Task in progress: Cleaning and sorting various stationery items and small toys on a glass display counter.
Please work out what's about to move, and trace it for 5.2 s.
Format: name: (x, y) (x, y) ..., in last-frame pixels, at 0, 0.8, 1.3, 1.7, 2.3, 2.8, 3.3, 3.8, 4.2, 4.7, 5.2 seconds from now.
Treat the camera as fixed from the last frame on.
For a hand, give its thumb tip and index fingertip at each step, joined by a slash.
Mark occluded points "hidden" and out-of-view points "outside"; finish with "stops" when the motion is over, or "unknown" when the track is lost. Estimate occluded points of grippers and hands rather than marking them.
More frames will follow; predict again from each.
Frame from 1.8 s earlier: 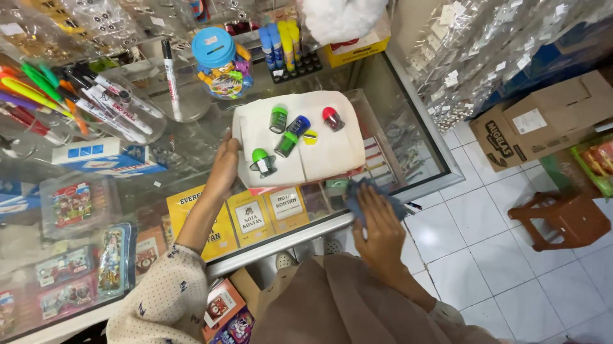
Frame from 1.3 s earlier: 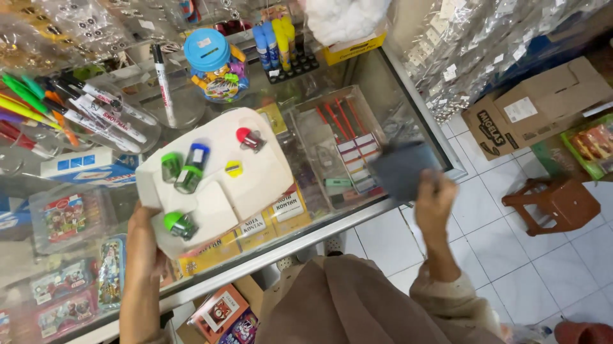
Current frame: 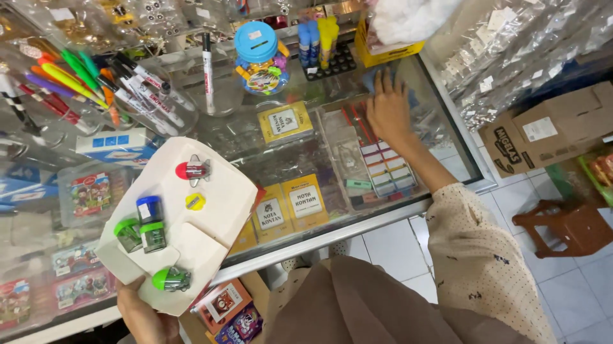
white cardboard tray: (178, 225) (168, 211) (199, 204) (191, 193) (180, 212) (195, 207) (207, 193) (236, 187) (241, 188) (238, 178) (236, 188)
blue-grey cloth: (388, 86) (252, 229) (473, 162) (319, 236) (459, 143) (411, 86) (299, 128) (360, 263) (352, 240) (273, 291) (318, 235)
red-capped sharpener: (193, 170) (178, 160) (214, 155) (201, 140) (189, 160) (203, 157) (218, 149) (249, 149) (255, 153) (258, 150) (252, 159)
blue-capped sharpener: (149, 210) (137, 203) (172, 192) (160, 186) (151, 204) (165, 199) (178, 186) (206, 173) (218, 173) (235, 165) (228, 174)
small yellow sharpener: (195, 202) (184, 191) (217, 187) (208, 175) (196, 192) (209, 189) (221, 178) (246, 176) (249, 179) (253, 177) (245, 192)
green dome-capped sharpener: (171, 279) (165, 272) (187, 261) (183, 257) (175, 272) (190, 267) (201, 249) (222, 232) (227, 227) (219, 210) hidden
green flat-capped sharpener: (129, 235) (117, 230) (150, 216) (140, 211) (132, 231) (147, 225) (158, 210) (185, 192) (196, 189) (202, 174) (185, 182)
green flat-capped sharpener with white label: (153, 237) (143, 230) (173, 218) (164, 213) (155, 230) (170, 225) (181, 210) (207, 195) (219, 195) (220, 185) (208, 190)
left hand: (138, 277)/(134, 251) (130, 274)/(125, 249) (155, 260)/(151, 234) (150, 256)/(148, 232) (144, 273)/(135, 247) (157, 266)/(149, 245) (168, 248)/(162, 226) (186, 229)/(179, 212) (195, 225)/(184, 206) (191, 217)/(179, 196) (201, 195)/(184, 178)
right hand: (369, 99)/(379, 73) (252, 257)/(235, 238) (481, 167)/(478, 151) (307, 259)/(291, 240) (442, 157)/(452, 129) (402, 90)/(411, 68) (296, 144)/(288, 123) (364, 248)/(357, 237) (348, 247)/(338, 230) (289, 273)/(281, 261) (314, 195)/(315, 177)

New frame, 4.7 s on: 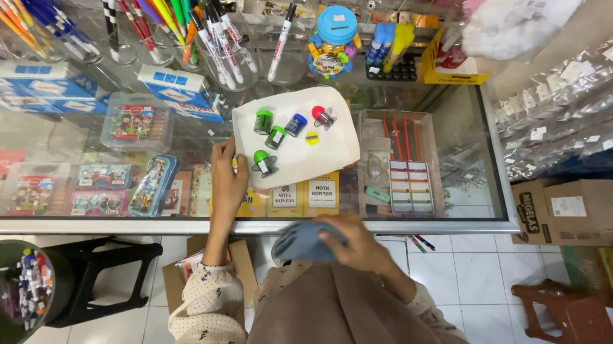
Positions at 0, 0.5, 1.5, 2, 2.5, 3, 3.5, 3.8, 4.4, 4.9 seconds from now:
white cardboard tray: (296, 137) (299, 141) (299, 141) (299, 141) (299, 141) (299, 141) (299, 141) (299, 141) (299, 141) (310, 138)
blue-grey cloth: (306, 243) (366, 206) (366, 206) (366, 206) (366, 206) (366, 206) (366, 206) (366, 206) (366, 206) (364, 194)
red-capped sharpener: (323, 117) (322, 119) (309, 115) (276, 122) (242, 130) (206, 139) (211, 135) stops
blue-capped sharpener: (296, 124) (294, 126) (295, 131) (296, 130) (193, 148) (194, 139) stops
small yellow sharpener: (312, 139) (309, 146) (309, 146) (309, 146) (315, 145) (319, 144) (323, 144) (300, 148) (241, 207) (239, 207)
green dome-capped sharpener: (263, 162) hidden hidden hidden (265, 169) (265, 169) (253, 162) (245, 157) (203, 183) (207, 181)
green flat-capped sharpener: (263, 121) (255, 119) (263, 118) (254, 120) (167, 163) (168, 156) stops
green flat-capped sharpener with white label: (276, 138) (272, 135) (282, 135) (272, 139) (191, 172) (187, 167) stops
left hand: (240, 157)/(237, 134) (264, 137)/(255, 116) (287, 143)/(274, 124) (280, 149)/(265, 128) (203, 174)/(176, 160) (204, 171)/(157, 150) (280, 176)/(280, 159) (261, 174)/(247, 153) (223, 193)/(203, 174) (257, 160)/(250, 151)
right hand: (319, 235)/(313, 223) (368, 172)/(374, 156) (303, 133)/(288, 118) (299, 140)/(295, 124) (201, 161)/(186, 143) (204, 160)/(186, 121) (323, 157)/(321, 134) (302, 158)/(301, 140) (261, 225)/(250, 208) (363, 214)/(361, 188)

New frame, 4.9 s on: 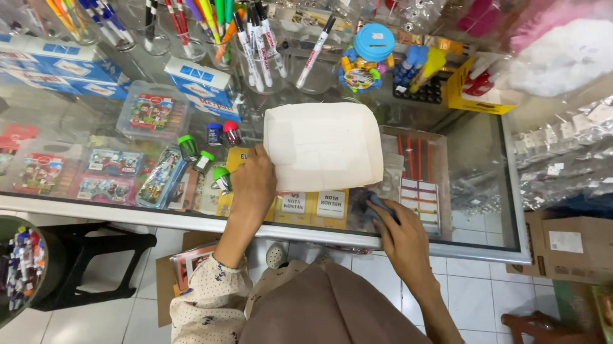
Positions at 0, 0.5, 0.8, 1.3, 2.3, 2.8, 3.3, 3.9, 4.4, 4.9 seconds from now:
white cardboard tray: (323, 146) (374, 162) (371, 162) (370, 154) (370, 156) (369, 158) (370, 168) (371, 160) (367, 164) (375, 171)
blue-grey cloth: (375, 206) (479, 207) (366, 149) (329, 136) (337, 154) (335, 134) (352, 210) (388, 196) (336, 196) (341, 190)
left hand: (268, 163)/(261, 154) (331, 192)/(315, 171) (326, 155)/(314, 129) (329, 154)/(312, 128) (323, 159)/(310, 128) (322, 163)/(311, 131) (320, 163)/(318, 127) (321, 161)/(317, 126) (312, 190)/(310, 166) (312, 178)/(316, 168)
right hand: (371, 226)/(371, 200) (491, 192)/(492, 173) (360, 139)/(354, 121) (336, 154)/(321, 135) (351, 174)/(331, 162) (344, 144)/(329, 132) (366, 227)/(342, 223) (383, 204)/(392, 203) (338, 213)/(327, 200) (352, 206)/(334, 199)

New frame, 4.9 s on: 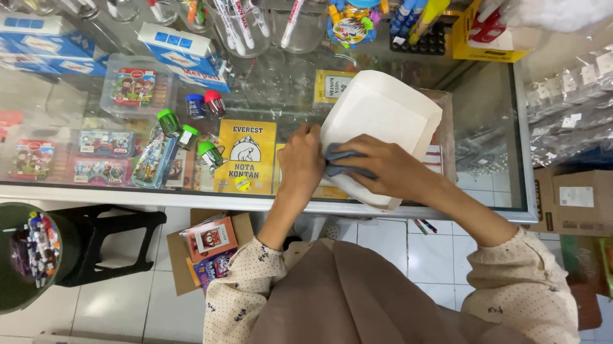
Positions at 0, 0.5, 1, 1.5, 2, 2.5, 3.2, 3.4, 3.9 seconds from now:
white cardboard tray: (380, 139) (380, 141) (377, 134) (378, 130) (375, 131) (387, 126) (379, 119) (374, 118) (370, 120)
blue-grey cloth: (343, 161) (352, 123) (385, 98) (342, 134) (340, 128) (338, 126) (340, 151) (329, 128) (340, 124)
left hand: (313, 149)/(316, 138) (312, 151)/(320, 134) (311, 149)/(319, 136) (313, 149)/(320, 134) (312, 152)/(320, 131) (370, 181)/(346, 176) (321, 178)/(335, 164) (320, 180)/(331, 170) (317, 175)/(327, 164)
right hand: (356, 177)/(337, 170) (369, 141)/(349, 131) (401, 111)/(384, 98) (348, 145)/(336, 137) (349, 137)/(335, 131) (353, 130)/(334, 122) (343, 160)/(334, 151) (330, 130)/(323, 119) (337, 130)/(330, 117)

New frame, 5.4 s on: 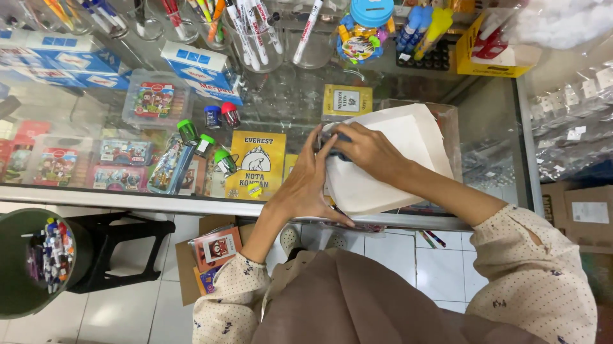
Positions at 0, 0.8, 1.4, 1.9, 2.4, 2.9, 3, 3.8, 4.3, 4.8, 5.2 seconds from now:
white cardboard tray: (386, 160) (385, 174) (381, 163) (376, 153) (370, 159) (360, 141) (361, 144) (358, 147) (349, 119) stops
blue-grey cloth: (335, 145) (340, 173) (363, 151) (336, 164) (362, 118) (336, 148) (330, 166) (376, 190) (473, 183) (454, 179) (443, 183)
small yellow sharpener: (255, 190) (255, 190) (255, 190) (255, 190) (255, 190) (255, 190) (255, 190) (255, 190) (255, 190) (270, 189) (284, 188)
left hand: (349, 227)/(329, 133) (324, 149)/(311, 122) (312, 164)/(326, 146) (311, 166)/(320, 156) (302, 172)/(304, 165) (304, 175)/(302, 168) (299, 170)/(301, 169) (296, 167)/(298, 166) (307, 149)/(288, 138) (245, 207)/(238, 196) (283, 196)/(268, 178)
right hand: (346, 154)/(334, 144) (336, 170)/(330, 160) (358, 140)/(361, 128) (342, 180)/(329, 168) (374, 129)/(356, 116) (340, 163)/(321, 152) (330, 193)/(316, 185) (372, 196)/(367, 194) (471, 180)/(480, 169) (435, 187)/(443, 170) (435, 192)/(446, 188)

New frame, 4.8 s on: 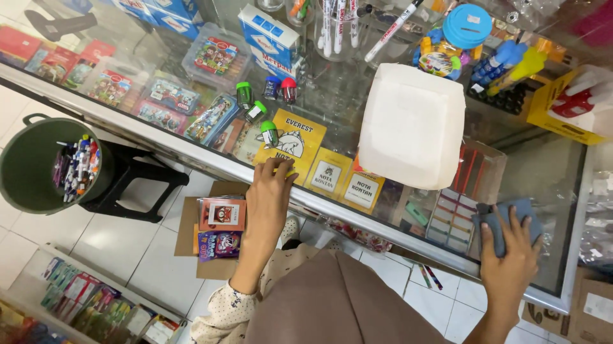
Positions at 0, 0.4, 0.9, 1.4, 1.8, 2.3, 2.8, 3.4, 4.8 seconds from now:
white cardboard tray: (412, 126) (412, 126) (412, 126) (406, 131) (399, 135) (396, 150) (390, 154) stops
blue-grey cloth: (506, 225) (494, 224) (463, 231) stops
red-capped sharpener: (288, 90) (288, 90) (288, 90) (288, 90) (288, 90) (288, 90) (288, 90) (348, 108) (343, 142)
blue-capped sharpener: (272, 87) (272, 87) (272, 87) (272, 87) (272, 87) (272, 87) (272, 87) (294, 84) (357, 130)
small yellow sharpener: (318, 170) (334, 173) (417, 200) (485, 205) (471, 203) (351, 133) (336, 126) (336, 126) hidden
left hand: (295, 177)/(292, 165) (339, 179)/(330, 157) (417, 211)/(421, 180) (351, 183)/(368, 165) (346, 156)/(336, 147) (334, 145)/(331, 114) (283, 102)/(276, 72) (293, 103)/(290, 69) (351, 147)/(354, 107)
right hand: (483, 226)/(497, 212) (484, 230)/(495, 230) (416, 212)/(437, 183) (481, 214)/(500, 199) (470, 215)/(492, 191) (348, 143)/(352, 126) (315, 109)/(320, 76) (345, 136)/(342, 95) (362, 148)/(364, 118)

